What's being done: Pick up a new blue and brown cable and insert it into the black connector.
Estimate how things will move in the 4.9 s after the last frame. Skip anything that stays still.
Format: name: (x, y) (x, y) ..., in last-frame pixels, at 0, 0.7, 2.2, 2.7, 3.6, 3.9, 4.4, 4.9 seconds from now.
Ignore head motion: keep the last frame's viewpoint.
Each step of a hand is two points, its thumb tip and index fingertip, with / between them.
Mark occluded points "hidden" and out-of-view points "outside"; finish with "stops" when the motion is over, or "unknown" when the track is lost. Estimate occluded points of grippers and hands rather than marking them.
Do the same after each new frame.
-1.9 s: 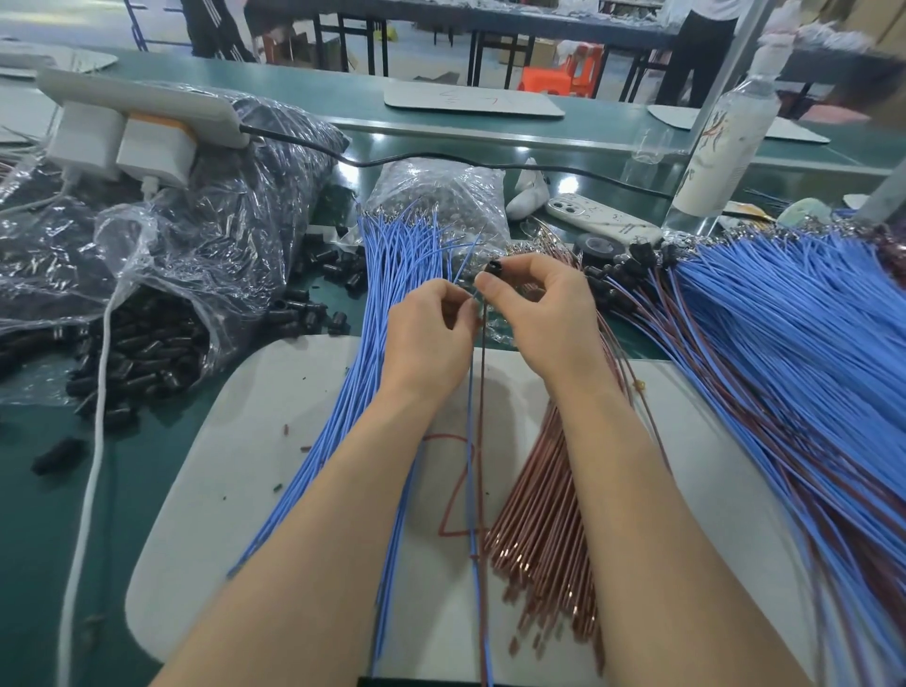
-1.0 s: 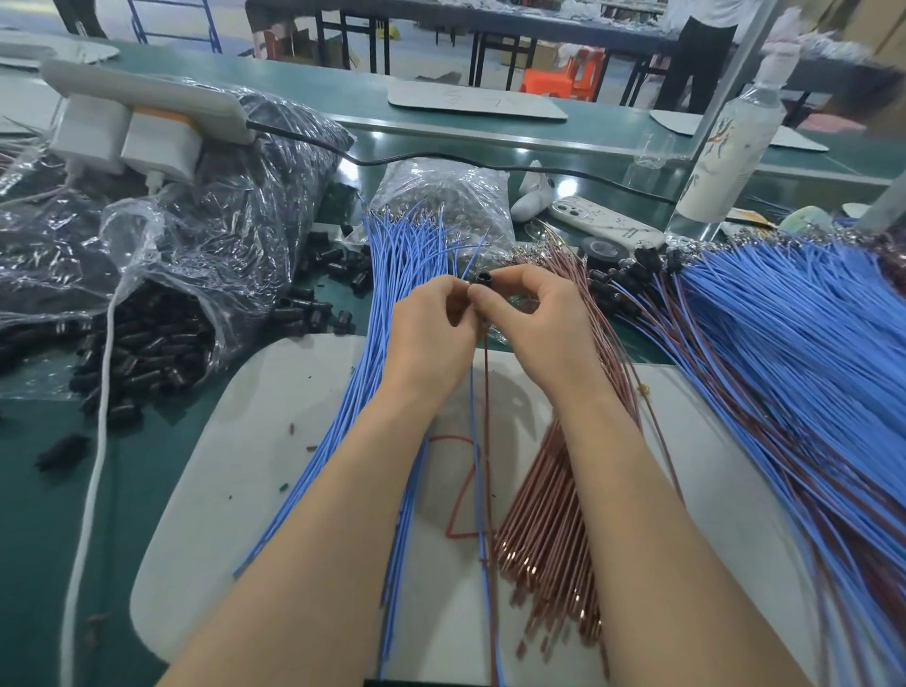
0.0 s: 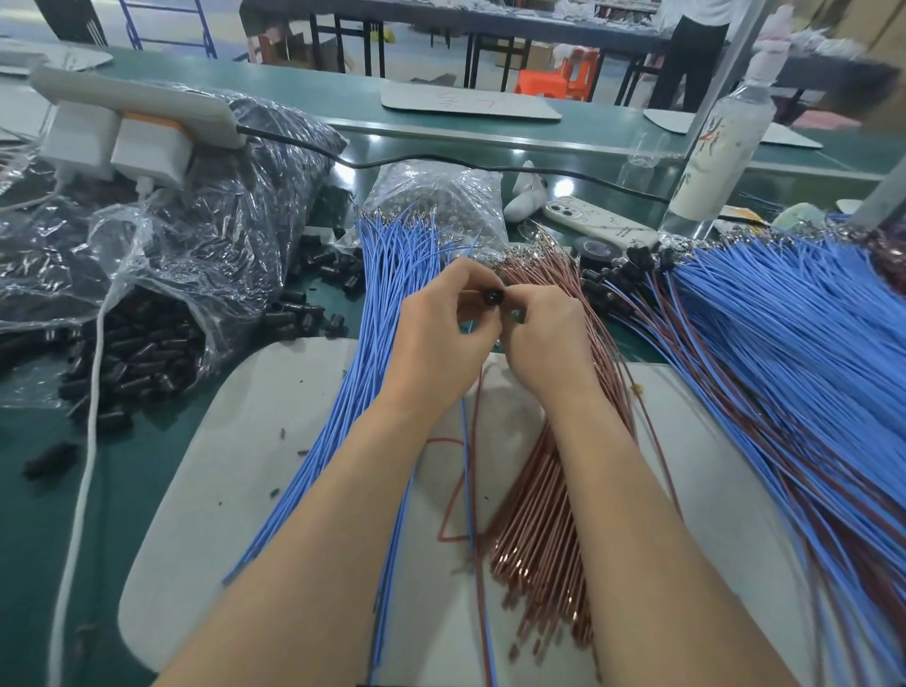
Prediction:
small black connector: (493, 297) (491, 299) (451, 258) (457, 257) (455, 263) (464, 274) (490, 286) (506, 289)
left hand: (487, 312)/(500, 291) (486, 313)/(497, 291) (462, 262)/(461, 270) (468, 264)/(469, 275) (463, 269)/(463, 274) (472, 278)/(472, 280) (500, 295)/(499, 299) (504, 306)/(499, 304)
right hand: (499, 310)/(481, 303) (492, 314)/(482, 311) (449, 291)/(435, 307) (451, 285)/(438, 311) (455, 288)/(437, 310) (481, 280)/(482, 284) (494, 271)/(489, 270) (512, 257)/(510, 266)

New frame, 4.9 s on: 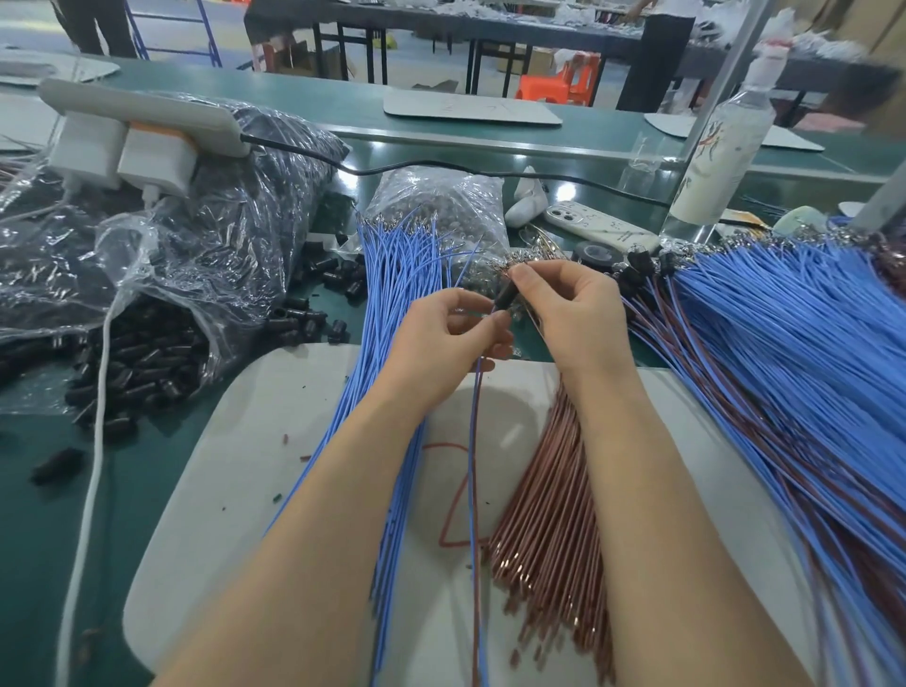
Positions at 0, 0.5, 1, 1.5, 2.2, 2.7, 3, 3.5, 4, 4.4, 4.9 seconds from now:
small black connector: (505, 295) (501, 299) (476, 294) (477, 296) (492, 305) (501, 295) (515, 286) (517, 273) (509, 281) (527, 272) (510, 278)
blue and brown cable pair: (473, 484) (466, 485) (450, 481) (447, 483) (452, 489) (459, 482) (461, 478) (462, 473) (451, 476) (443, 471) (435, 473)
left hand: (504, 312)/(499, 310) (495, 302)/(506, 303) (472, 297)/(483, 303) (474, 295)/(482, 303) (482, 311)/(485, 298) (482, 315)/(494, 325) (482, 321)/(494, 335) (484, 324)/(492, 336) (497, 317)/(495, 325) stops
right hand: (511, 263)/(509, 272) (504, 272)/(499, 277) (477, 287)/(478, 290) (478, 285)/(480, 293) (493, 282)/(496, 294) (477, 294)/(488, 303) (491, 285)/(504, 295) (505, 273)/(505, 284) (488, 279)/(498, 290) (508, 267)/(512, 278) (490, 277)/(497, 286)

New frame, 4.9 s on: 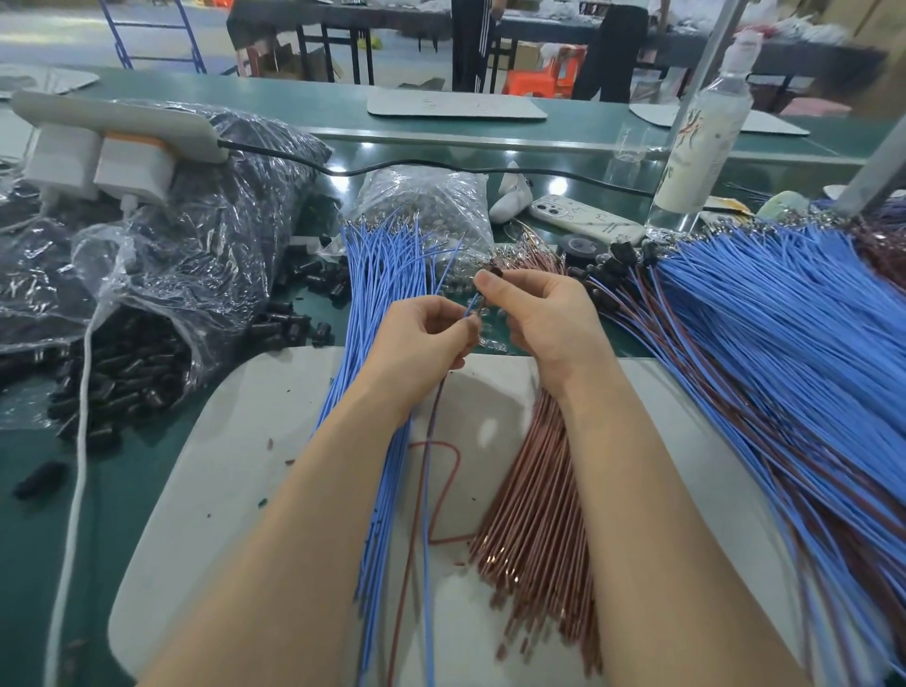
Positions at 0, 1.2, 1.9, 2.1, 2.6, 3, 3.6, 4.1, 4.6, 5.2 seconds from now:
small black connector: (493, 273) (458, 296) (470, 292) (471, 294) (462, 290) (462, 290) (442, 269) (448, 281) (452, 282) (453, 292)
left hand: (478, 315)/(481, 327) (463, 303)/(465, 287) (471, 307)/(473, 288) (472, 307)/(478, 289) (464, 302)/(469, 284) (467, 300)/(472, 281) (446, 277)/(435, 262) (443, 292)/(449, 275) (443, 297)/(451, 275) (442, 311)/(458, 313)
right hand: (472, 273)/(480, 282) (505, 321)/(485, 295) (472, 321)/(463, 320) (474, 313)/(465, 311) (487, 335)/(468, 314) (513, 297)/(493, 285) (499, 317)/(486, 310) (482, 288)/(478, 284) (489, 272)/(475, 264) (439, 303)/(448, 290)

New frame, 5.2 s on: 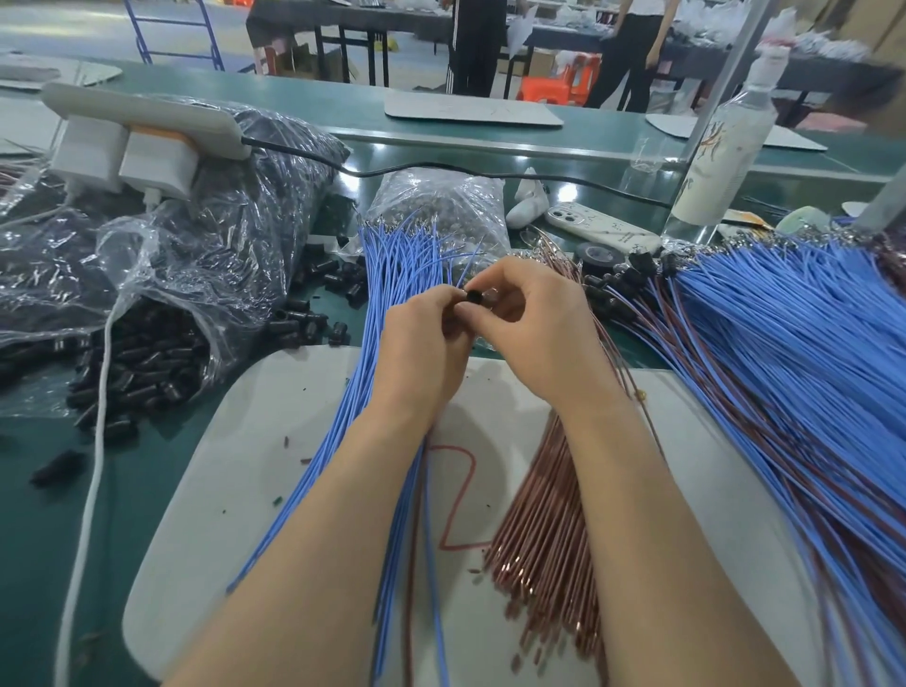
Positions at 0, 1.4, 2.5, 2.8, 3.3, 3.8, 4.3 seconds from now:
left hand: (459, 315)/(475, 318) (460, 303)/(463, 319) (472, 304)/(473, 303) (477, 309)/(487, 302) (472, 307)/(461, 315) (467, 314)/(460, 327) (464, 309)/(461, 330)
right hand: (458, 308)/(467, 295) (496, 294)/(484, 286) (490, 286)/(480, 277) (492, 287)/(487, 288) (497, 287)/(495, 293) (504, 280)/(501, 286) (497, 293)/(494, 298)

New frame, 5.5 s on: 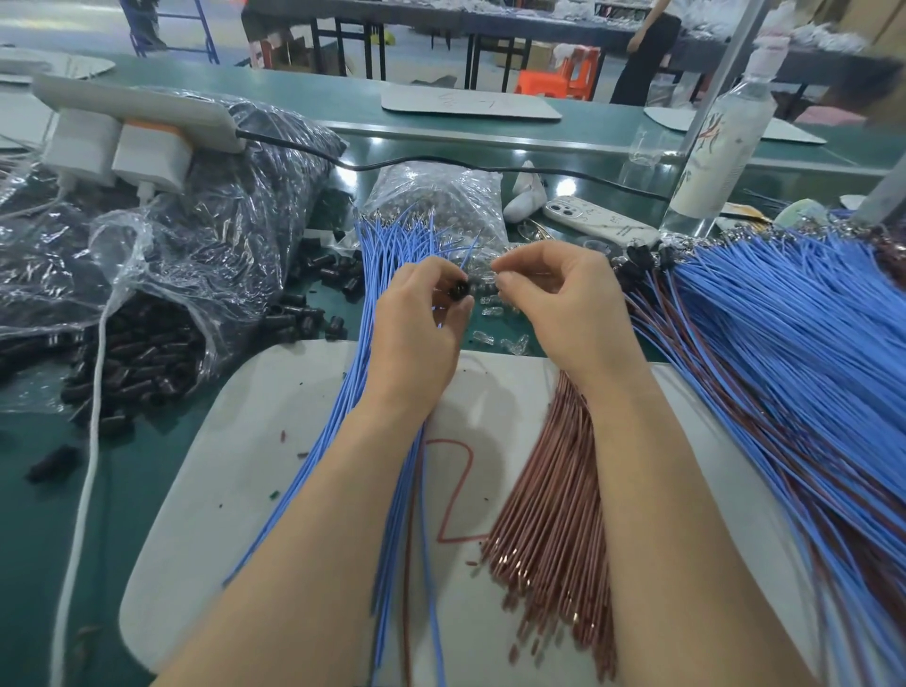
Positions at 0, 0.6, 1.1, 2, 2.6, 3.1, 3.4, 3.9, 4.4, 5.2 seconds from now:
small black connector: (460, 290) (465, 295) (473, 307) (477, 326) (473, 309) (468, 295) (476, 289) (474, 288) (474, 282) (493, 269)
blue and brown cable pair: (418, 483) (418, 483) (423, 488) (421, 493) (420, 486) (421, 482) (421, 481) (422, 479) (420, 477) (453, 475)
tiny clear bulb: (490, 273) (479, 290) (487, 301) hidden hidden (489, 291) (498, 291) (494, 282) hidden hidden
left hand: (465, 294)/(469, 283) (467, 301)/(470, 293) (477, 309)/(477, 304) (489, 331)/(485, 319) (480, 315)/(482, 307) (464, 305)/(476, 289) (470, 300)/(486, 284) (471, 297)/(484, 283) (472, 294)/(486, 277) (475, 287)/(485, 306)
right hand: (503, 274)/(491, 266) (485, 287)/(476, 281) (492, 295)/(478, 294) (498, 316)/(486, 320) (485, 306)/(477, 294) (496, 280)/(495, 278) (515, 284)/(489, 280) (504, 283)/(491, 268) (486, 286)/(479, 276) (479, 268)/(480, 270)

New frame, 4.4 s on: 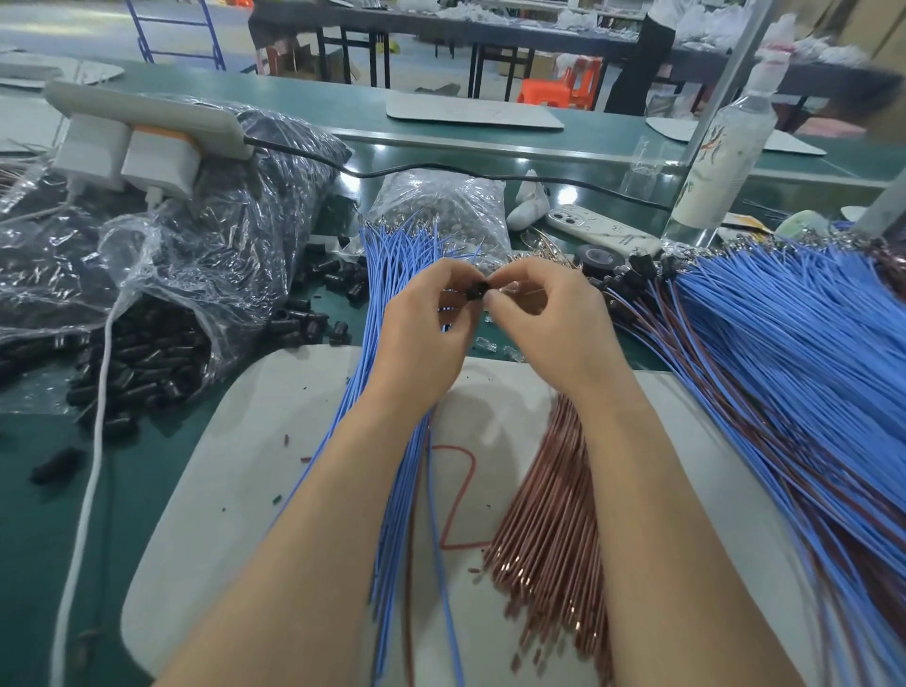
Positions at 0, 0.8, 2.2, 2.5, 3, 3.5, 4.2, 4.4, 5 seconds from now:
small black connector: (477, 290) (496, 278) (496, 297) (509, 298) (528, 306) (495, 290) (505, 284) (506, 285) (477, 304)
blue and brown cable pair: (422, 483) (454, 482) (455, 486) (446, 485) (442, 486) (446, 484) (455, 481) stops
left hand: (475, 301)/(489, 285) (478, 295)/(488, 314) (485, 308)/(494, 314) (497, 310)/(507, 319) (510, 321)/(522, 328) (479, 310)/(487, 323) (483, 322)/(486, 338) (483, 324)/(487, 342) (478, 312)/(486, 297)
right hand: (489, 294)/(483, 285) (482, 276)/(483, 278) (502, 272)/(495, 277) (515, 267)/(500, 280) (534, 268)/(516, 290) (481, 295)/(482, 301) (490, 284)/(499, 284) (490, 282)/(496, 285) (511, 296)/(493, 292)

